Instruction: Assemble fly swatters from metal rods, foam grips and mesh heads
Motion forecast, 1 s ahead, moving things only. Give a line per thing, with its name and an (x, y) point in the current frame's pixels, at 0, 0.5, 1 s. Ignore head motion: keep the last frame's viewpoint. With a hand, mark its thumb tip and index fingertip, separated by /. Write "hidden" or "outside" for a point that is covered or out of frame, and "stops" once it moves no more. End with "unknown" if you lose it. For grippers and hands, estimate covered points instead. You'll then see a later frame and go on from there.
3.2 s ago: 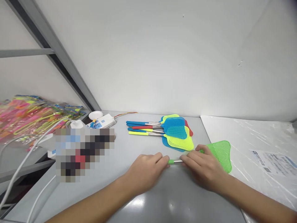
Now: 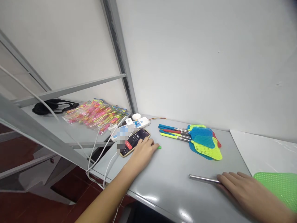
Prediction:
green mesh fly swatter with metal rod: hidden (257, 177) (250, 172)
green foam grip: (159, 147) (170, 148) (187, 158)
left hand: (157, 148)/(158, 147) (171, 151)/(168, 150) (189, 160)/(190, 158)

